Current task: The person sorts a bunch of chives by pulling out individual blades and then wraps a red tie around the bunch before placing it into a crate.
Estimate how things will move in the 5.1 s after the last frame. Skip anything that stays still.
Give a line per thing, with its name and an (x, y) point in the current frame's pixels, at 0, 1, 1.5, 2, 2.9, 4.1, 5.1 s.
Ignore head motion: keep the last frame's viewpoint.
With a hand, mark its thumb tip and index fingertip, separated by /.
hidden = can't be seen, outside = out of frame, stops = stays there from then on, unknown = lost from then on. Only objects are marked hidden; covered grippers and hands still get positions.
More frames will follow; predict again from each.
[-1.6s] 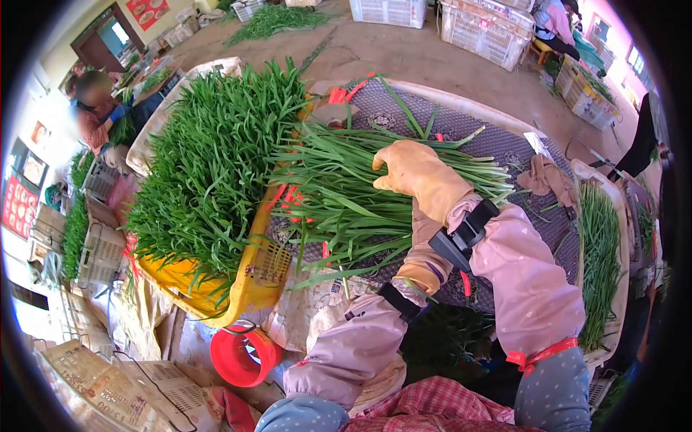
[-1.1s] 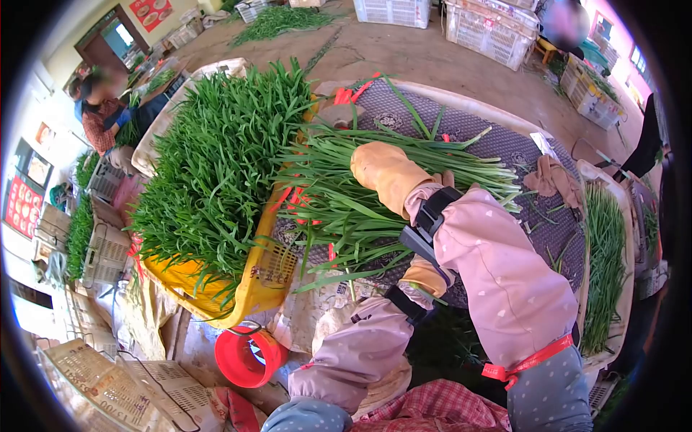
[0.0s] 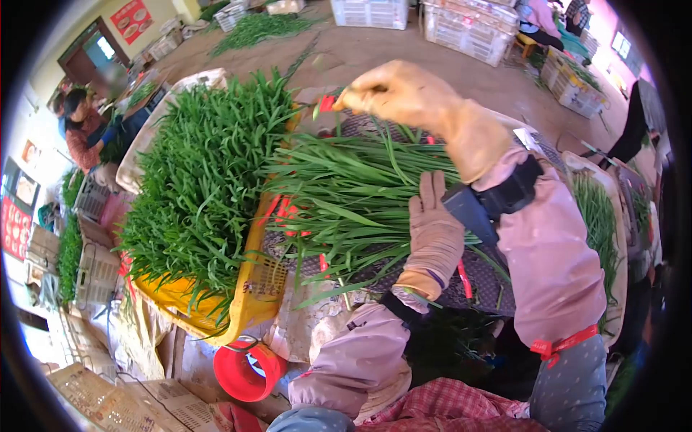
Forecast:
thin chive stalks with flower buds: (338, 117) (534, 139) (618, 210) (613, 353) hidden hidden hidden
left hand: (459, 214)/(451, 181) (474, 207)/(467, 158) (462, 192)/(457, 167) (468, 187)/(459, 172) (461, 188)/(447, 174) (474, 249)/(490, 168) (454, 158)/(449, 152)
right hand: (346, 102)/(349, 102) (536, 157)/(521, 155) (608, 222)/(607, 209) (620, 352)/(623, 340) unknown

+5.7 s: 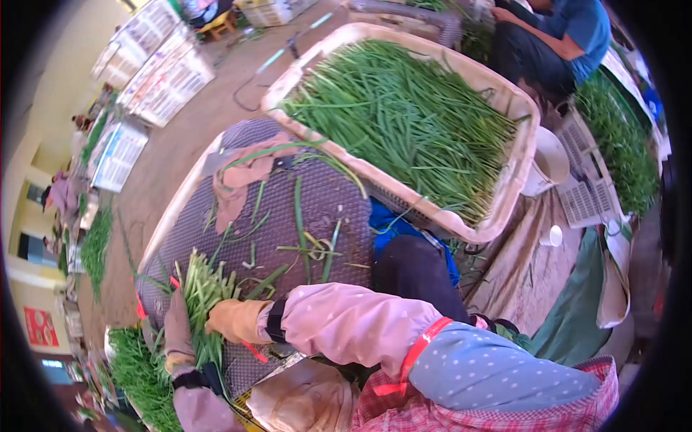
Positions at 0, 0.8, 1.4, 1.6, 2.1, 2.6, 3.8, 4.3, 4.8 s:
bunch of long green chives: hidden (459, 110) (462, 104) (465, 105) (450, 105) (443, 111) (444, 96) (335, 147) (266, 283)
left hand: (186, 302)/(185, 291) (161, 292)/(169, 289) (368, 108)/(374, 102) (445, 84)/(453, 91) (463, 121)/(475, 138) (441, 131)/(456, 135) (468, 133)/(467, 136) (381, 258)/(393, 241) (305, 364)/(318, 335)
right hand: (239, 339)/(220, 335) (485, 147)/(499, 110) (483, 139)/(492, 131) (485, 134)/(492, 128) (468, 141)/(475, 134) (471, 131)/(485, 153) (465, 156)/(463, 143) (448, 159)/(451, 138) (354, 347)/(353, 312)

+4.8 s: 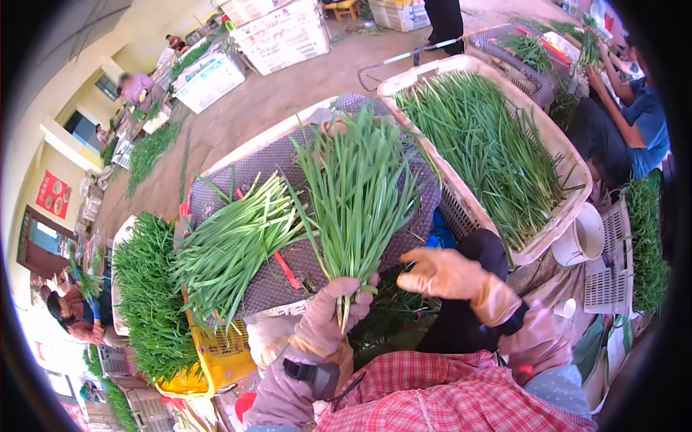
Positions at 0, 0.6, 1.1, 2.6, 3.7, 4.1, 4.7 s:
bunch of long green chives: (355, 205) (366, 277) (368, 268) (299, 162) (203, 219) (199, 233) (211, 214)
left hand: (353, 285)/(369, 269) (346, 364)/(359, 360) (366, 342)/(372, 291) (335, 175)/(347, 147) (135, 157)/(143, 155) (117, 165)/(131, 168) (141, 157)/(157, 166)
right hand: (403, 281)/(404, 264) (380, 287)/(359, 290) (373, 309)/(363, 275) (273, 176)/(273, 115) (311, 284)/(315, 216) (407, 236)/(402, 219) (410, 215)/(383, 215)

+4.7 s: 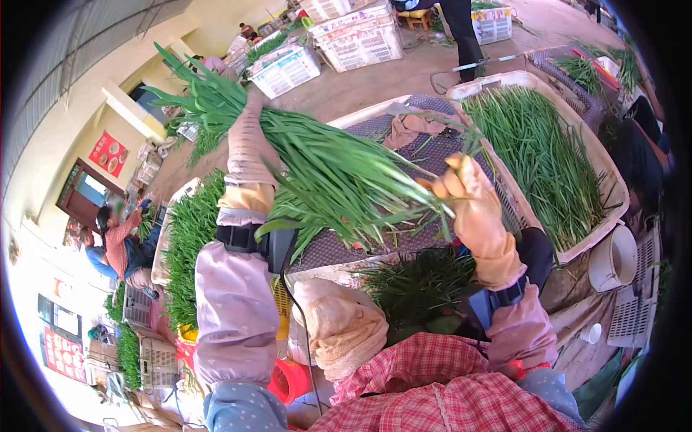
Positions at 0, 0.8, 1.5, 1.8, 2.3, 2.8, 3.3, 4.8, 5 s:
bunch of long green chives: (308, 151) (317, 129) (301, 135) (320, 128) (289, 167) (287, 194) (290, 195) (283, 222) (278, 228)
left hand: (258, 94)/(270, 104) (235, 70)/(252, 72) (198, 103)/(217, 96) (201, 97)/(221, 87) (189, 130)/(203, 123) (194, 144)/(211, 152) (180, 135)/(197, 138) (171, 154)/(182, 169) (152, 161)/(162, 177)
right hand: (469, 162)/(448, 163) (377, 179)/(363, 169) (372, 232)/(367, 207) (390, 174)/(369, 169) (434, 288)/(443, 254) (402, 277)/(395, 269) (379, 241)/(359, 224) (387, 215)/(371, 210) (407, 269)/(410, 267)

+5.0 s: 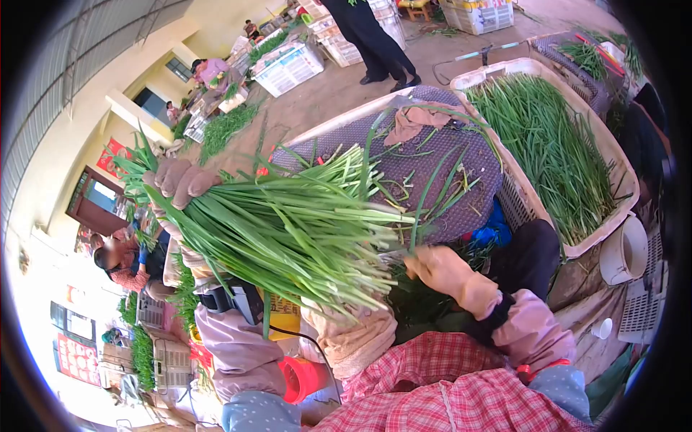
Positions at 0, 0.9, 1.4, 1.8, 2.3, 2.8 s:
bunch of long green chives: (276, 232) (278, 235) (280, 215) (273, 202) (292, 184) (292, 167)
left hand: (148, 173)/(158, 188) (172, 173)/(182, 188) (191, 160)/(206, 170) (187, 148)/(201, 153) (225, 106)/(241, 116) (212, 102)/(227, 107)
right hand: (413, 268)/(415, 265) (402, 217)/(394, 188) (369, 239)/(370, 210) (412, 299)/(417, 266) (404, 227)/(401, 231) (382, 204)/(399, 164)

